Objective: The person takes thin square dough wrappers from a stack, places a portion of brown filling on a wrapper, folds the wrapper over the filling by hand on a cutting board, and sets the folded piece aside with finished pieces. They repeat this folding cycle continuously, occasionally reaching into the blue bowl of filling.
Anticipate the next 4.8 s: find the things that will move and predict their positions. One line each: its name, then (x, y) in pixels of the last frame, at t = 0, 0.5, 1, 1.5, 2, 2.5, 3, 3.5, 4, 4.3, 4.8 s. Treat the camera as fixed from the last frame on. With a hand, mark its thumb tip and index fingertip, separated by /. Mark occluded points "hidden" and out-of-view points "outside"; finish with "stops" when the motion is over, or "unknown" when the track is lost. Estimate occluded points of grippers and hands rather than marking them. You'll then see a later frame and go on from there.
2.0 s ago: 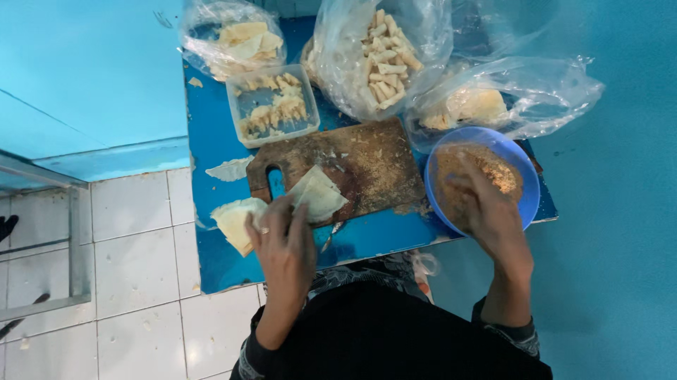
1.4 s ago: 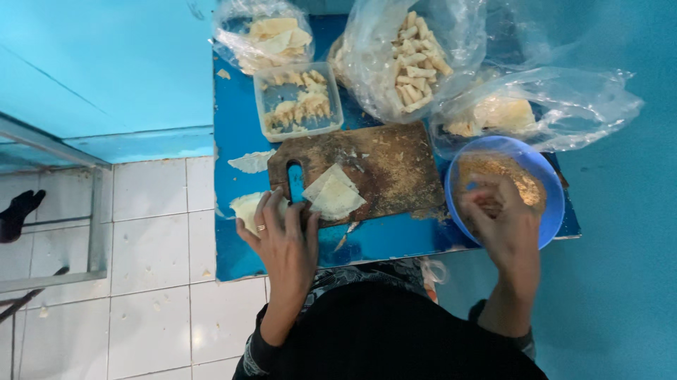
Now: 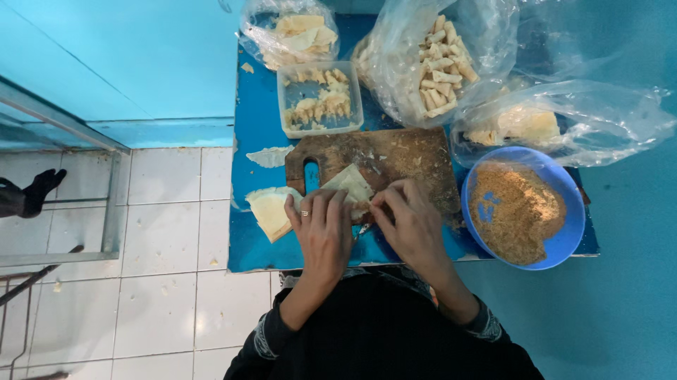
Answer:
thin square dough wrapper: (348, 189) (348, 187) (346, 185) (342, 185) (342, 182) (342, 180) (340, 180) (348, 169) hidden hidden hidden
thin square dough wrapper: hidden hidden hidden hidden hidden hidden (347, 201) (347, 201) (353, 192) (360, 195) (371, 196)
left hand: (346, 205)/(342, 190) (345, 208)/(341, 204) (340, 205)/(339, 202) (344, 206)/(338, 206) (344, 200)/(340, 199) (338, 198)/(341, 195) (330, 192)/(325, 186) (337, 193)/(324, 192) (334, 194)/(325, 186) (347, 193)/(344, 185) (356, 195)/(358, 181)
right hand: (373, 208)/(378, 200) (362, 212)/(356, 202) (354, 216)/(350, 201) (356, 200)/(355, 193) (354, 200)/(355, 191) (356, 194)/(356, 179) (346, 168)/(353, 159) (352, 177)/(359, 166) (500, 156)/(513, 120) (509, 235)/(509, 211) (504, 224)/(510, 209)

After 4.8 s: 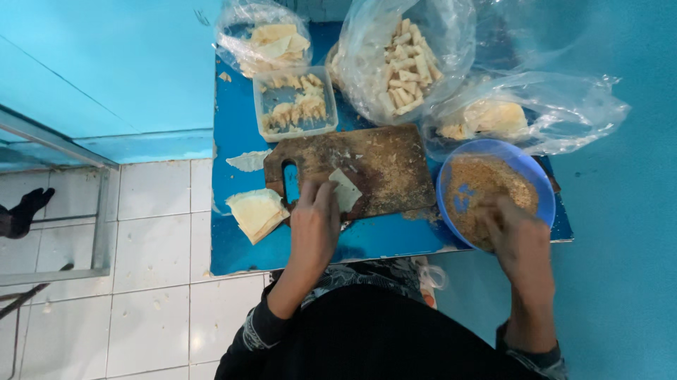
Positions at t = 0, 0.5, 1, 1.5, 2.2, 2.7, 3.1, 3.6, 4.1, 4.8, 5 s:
thin square dough wrapper: (343, 191) (325, 192) (331, 190) (329, 185) (329, 184) (329, 183) (328, 191) (328, 189) (324, 185) (316, 205) (325, 205)
left hand: (334, 193)/(335, 179) (311, 207)/(312, 187) (326, 201)/(327, 185) (330, 199)/(326, 192) (325, 192)/(321, 189) (324, 200)/(325, 189) (328, 200)/(321, 196) (327, 204)/(328, 193) (314, 194)/(301, 168) (325, 219)/(313, 199) (330, 213)/(328, 203)
right hand: (481, 215)/(486, 200) (336, 202)/(328, 186) (357, 202)/(358, 191) (346, 200)/(344, 190) (339, 197)/(348, 192) (339, 202)/(337, 194) (341, 203)/(343, 195) (343, 200)/(345, 191) (337, 172)/(343, 165) (336, 210)/(335, 198) (335, 215)/(337, 187)

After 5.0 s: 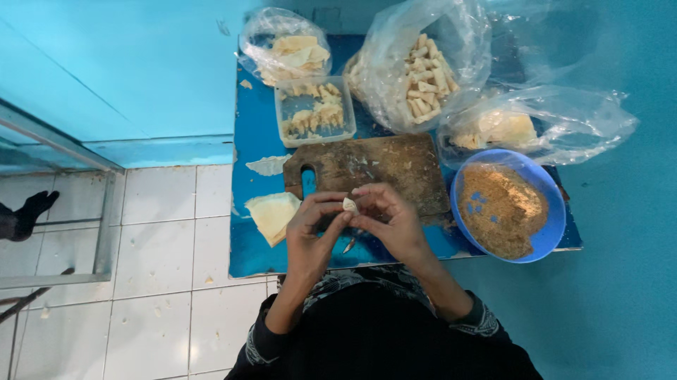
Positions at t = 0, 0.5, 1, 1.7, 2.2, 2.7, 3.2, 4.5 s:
thin square dough wrapper: (349, 206) (352, 199) (342, 189) (345, 195) stops
dark kitchen knife: (564, 190) (564, 190) (564, 190) (569, 187) (656, 268) (416, 240) (402, 239) (588, 257)
left hand: (349, 216)/(347, 206) (345, 207)/(345, 197) (339, 196)/(334, 187) (342, 201)/(336, 194) (344, 203)/(339, 193) (345, 204)/(341, 193) (345, 202)/(344, 195) (344, 201)/(336, 190)
right hand: (352, 218)/(355, 192) (598, 201)/(609, 197) (567, 212)/(579, 194) (579, 211)/(583, 188) (648, 322)/(638, 314) (428, 264)/(425, 240) (420, 264)/(414, 243) (589, 281)/(610, 281)

